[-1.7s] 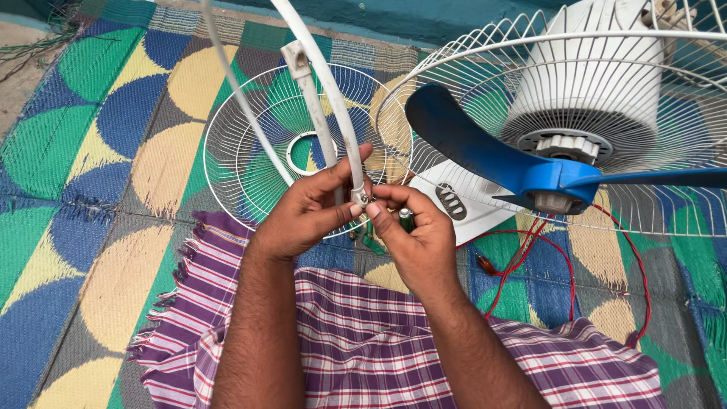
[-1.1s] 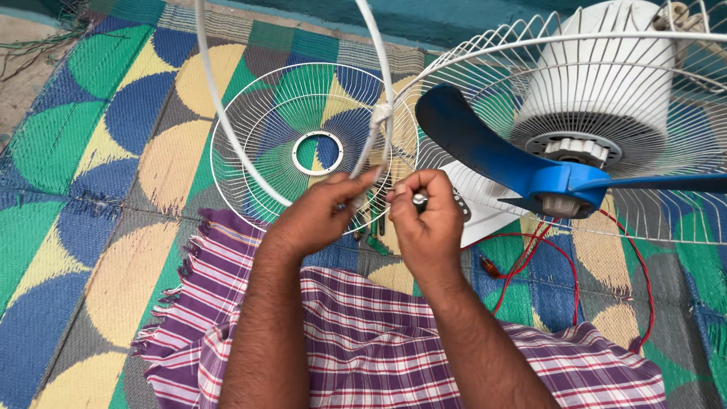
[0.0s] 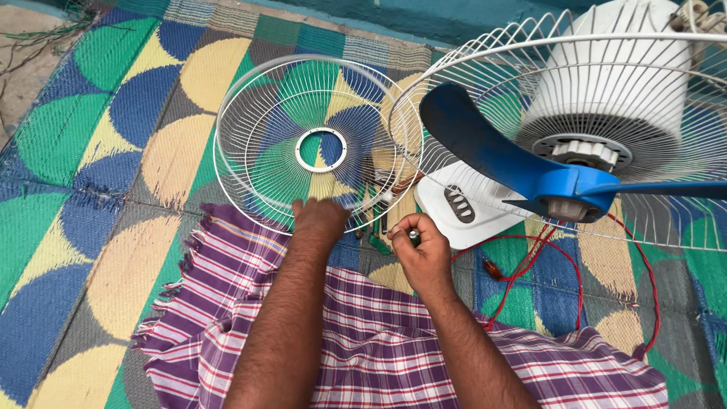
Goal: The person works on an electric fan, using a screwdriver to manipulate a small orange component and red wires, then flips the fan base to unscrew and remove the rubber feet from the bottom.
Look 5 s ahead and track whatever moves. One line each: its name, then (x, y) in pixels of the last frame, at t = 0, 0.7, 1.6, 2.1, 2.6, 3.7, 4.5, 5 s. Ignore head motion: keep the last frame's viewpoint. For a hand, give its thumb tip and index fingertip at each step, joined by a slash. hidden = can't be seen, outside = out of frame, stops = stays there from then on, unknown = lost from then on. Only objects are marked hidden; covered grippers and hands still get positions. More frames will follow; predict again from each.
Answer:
green-handled screwdriver: (412, 236) (379, 195) (441, 247) (443, 263) (572, 281) (585, 240) (499, 273) (482, 253)
white table fan with blue blades: (577, 153) (577, 153) (577, 153) (584, 156) (594, 162) (468, 128) (600, 166) (594, 153)
orange two-pin plug body: (493, 270) (493, 270) (493, 270) (493, 270) (493, 270) (493, 270) (504, 281) (489, 260)
red power cord: (538, 245) (538, 245) (538, 245) (538, 245) (538, 245) (538, 245) (549, 272) (557, 266)
left hand: (342, 222)/(346, 217) (327, 226)/(333, 211) (351, 223)/(347, 192) (394, 148)/(378, 117) (395, 151)/(396, 138) (312, 141)/(314, 136) (402, 166)/(394, 140) (421, 210)/(393, 163)
right hand: (397, 232)/(397, 230) (363, 197)/(366, 187) (427, 258)/(432, 245) (428, 264)/(430, 257) (551, 266)/(552, 267) (633, 224)/(618, 222) (491, 283)/(507, 266) (470, 268)/(478, 257)

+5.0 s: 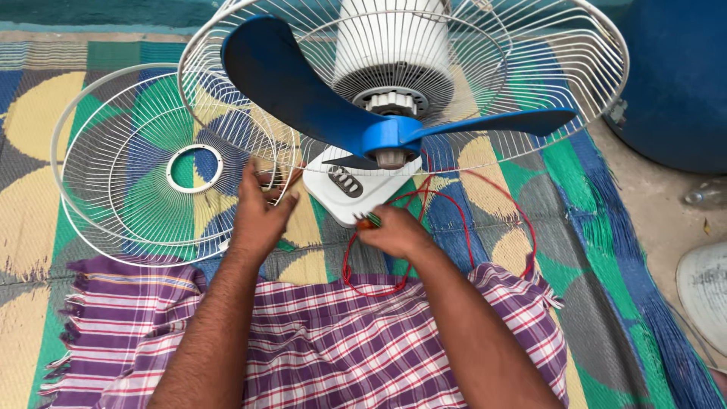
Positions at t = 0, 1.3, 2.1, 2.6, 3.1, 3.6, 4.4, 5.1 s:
green-handled screwdriver: (370, 219) (635, 212) (427, 211) (433, 211) (428, 233) (399, 236) (405, 230) (382, 207)
orange two-pin plug body: (366, 225) hidden (297, 136) (289, 146) (295, 158) (294, 154) (306, 154) (305, 157)
red power cord: (426, 210) (306, 133) (295, 262) (261, 268) (264, 278) (266, 279) (271, 274) (296, 269)
left hand: (295, 198)/(254, 160) (268, 230)/(264, 205) (290, 147)/(298, 114) (295, 162)/(299, 129) (298, 176)/(317, 129) (290, 169)/(316, 128) (305, 180)/(307, 164) (289, 175)/(296, 167)
right hand: (362, 237)/(370, 224) outside (459, 177)/(415, 166) (446, 237)/(458, 214) (416, 240)/(439, 222) (397, 250)/(418, 230) (397, 261)/(416, 225) (380, 238)/(389, 218)

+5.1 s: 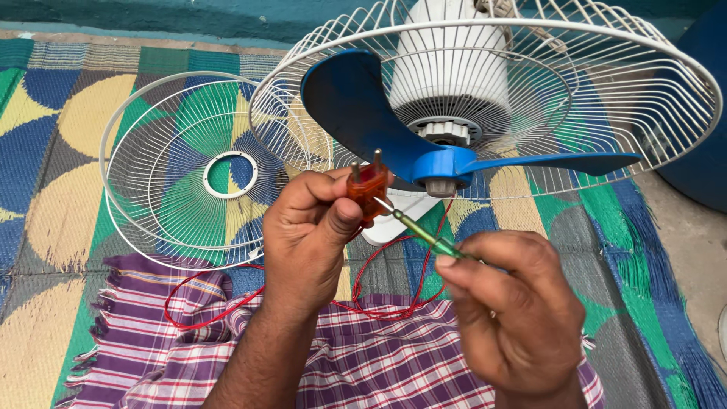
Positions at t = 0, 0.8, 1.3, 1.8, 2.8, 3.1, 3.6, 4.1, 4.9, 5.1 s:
green-handled screwdriver: (443, 247) (456, 262) (472, 264) (480, 269) (479, 270) (476, 262) (478, 256) (467, 258) (459, 267) (463, 273)
orange two-pin plug body: (368, 190) (376, 191) (382, 196) (398, 199) (395, 201) (392, 201) stops
red power cord: (357, 304) (362, 299) (366, 298) stops
left hand: (348, 205)/(351, 196) (362, 211)/(357, 199) (364, 213)/(361, 203) (380, 217)/(380, 205) (378, 214)/(382, 203) (377, 213)/(379, 204) (373, 209)/(377, 201) stops
right hand: (438, 276)/(451, 259) (462, 325)/(491, 272) (470, 279)/(511, 262) (495, 330)/(518, 280) (503, 328)/(536, 316) (513, 315)/(554, 306) (524, 314)/(557, 297) (504, 331)/(539, 316) (495, 335)/(528, 320) (486, 341)/(512, 323)

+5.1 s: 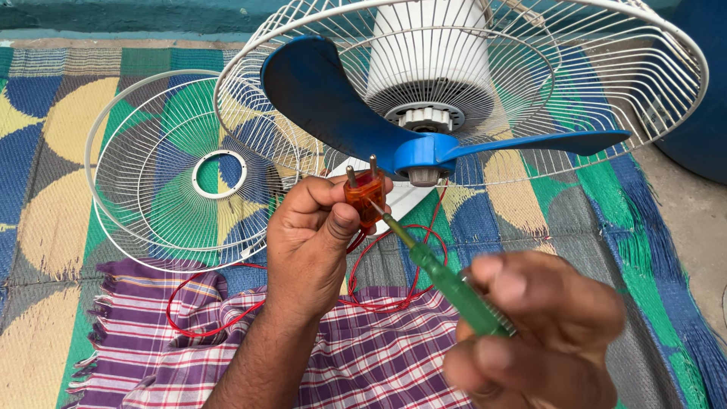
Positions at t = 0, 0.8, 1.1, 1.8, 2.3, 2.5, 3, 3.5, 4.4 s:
green-handled screwdriver: (441, 273) (434, 274) (455, 262) (405, 265) (408, 263) (407, 258) (404, 246) (391, 248) (364, 250)
orange two-pin plug body: (366, 194) (373, 197) (366, 197) (395, 216) (400, 219) (399, 219) (345, 195) (353, 221) (342, 241)
red power cord: (351, 300) (348, 300) (346, 301) (262, 290) (262, 300) (261, 300) (345, 297) (337, 294) (339, 293)
left hand: (345, 208)/(353, 197) (350, 212)/(358, 200) (347, 213)/(347, 201) (408, 242)/(382, 205) (402, 243)/(391, 205) (401, 244)/(390, 196) (326, 187)/(355, 173) (346, 203)/(348, 208) (346, 220)/(353, 227)
right hand: (467, 343)/(489, 326) (455, 352)/(506, 343) (519, 328)/(549, 326) (422, 210)/(403, 200) (421, 213)/(403, 203) (419, 205)/(402, 198) (414, 204)/(394, 199) (391, 219)/(386, 205) (374, 220)/(365, 217)

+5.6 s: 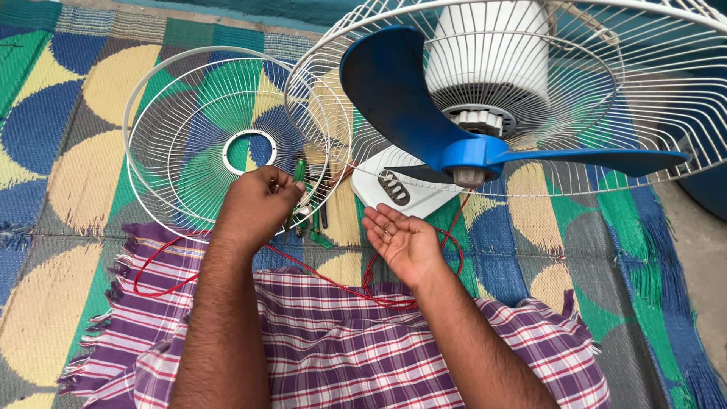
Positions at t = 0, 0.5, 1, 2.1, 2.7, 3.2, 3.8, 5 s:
green-handled screwdriver: (296, 182) (286, 177) (292, 179) (403, 198) (442, 224) (460, 238) (471, 226) (451, 194)
orange two-pin plug body: hidden hidden (273, 187) hidden (396, 216) (402, 231) (399, 215) (363, 210)
orange plug cover half: hidden hidden hidden hidden hidden hidden (421, 217) (429, 189)
red power cord: (341, 286) (332, 287) (320, 281) (359, 285) (378, 286) (380, 282) (376, 280) (373, 273)
left hand: (304, 185)/(292, 193) (291, 186)/(280, 191) (296, 190)/(286, 193) (355, 192)/(363, 164) (394, 252)/(390, 182) (403, 268)/(404, 205) (401, 240)/(405, 186) (351, 170)/(366, 169)
right hand: (397, 220)/(380, 208) (378, 223)/(371, 210) (357, 230)/(348, 222) (391, 208)/(378, 194) (393, 243)/(405, 203) (405, 260)/(418, 215) (418, 244)/(427, 205) (427, 204)/(418, 197)

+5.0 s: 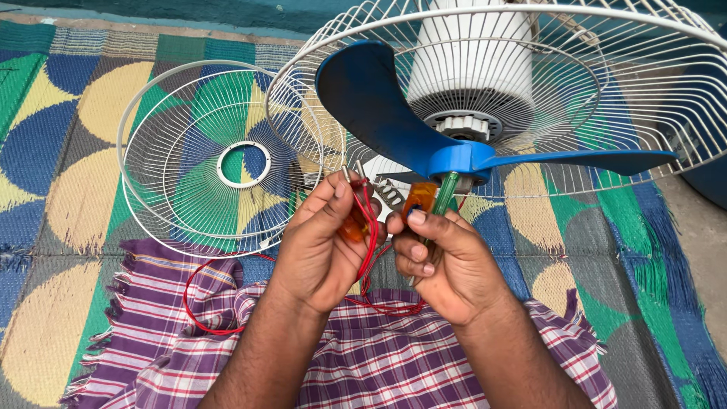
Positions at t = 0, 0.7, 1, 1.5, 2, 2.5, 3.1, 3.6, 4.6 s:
green-handled screwdriver: (442, 204) (445, 202) (447, 204) (443, 218) (412, 226) (381, 236) (414, 233) (388, 267) (535, 231)
orange two-pin plug body: (352, 225) (346, 224) (344, 223) (340, 221) (355, 220) (369, 236) (383, 253) (387, 261) (397, 287)
orange plug cover half: (419, 200) (403, 205) (407, 207) (404, 211) (383, 217) (394, 234) (405, 251) hidden hidden
red power cord: (365, 290) (366, 289) (366, 289) (366, 292) (366, 289) (368, 303) (362, 297) (354, 291) (431, 276)
left hand: (339, 185)/(354, 183) (339, 181)/(347, 185) (337, 181)/(346, 181) (332, 175)/(339, 179) (347, 178)/(353, 178) (355, 189)/(356, 187) (308, 160)/(300, 158) (349, 182)/(326, 150) (434, 209)/(423, 146)
right hand: (418, 216)/(409, 209) (414, 213)/(405, 183) (408, 225)/(413, 182) (397, 240)/(410, 191) (391, 244)/(384, 199) (366, 238)/(362, 210) (402, 265)/(400, 249) (393, 290)/(392, 279) (481, 212)/(488, 191)

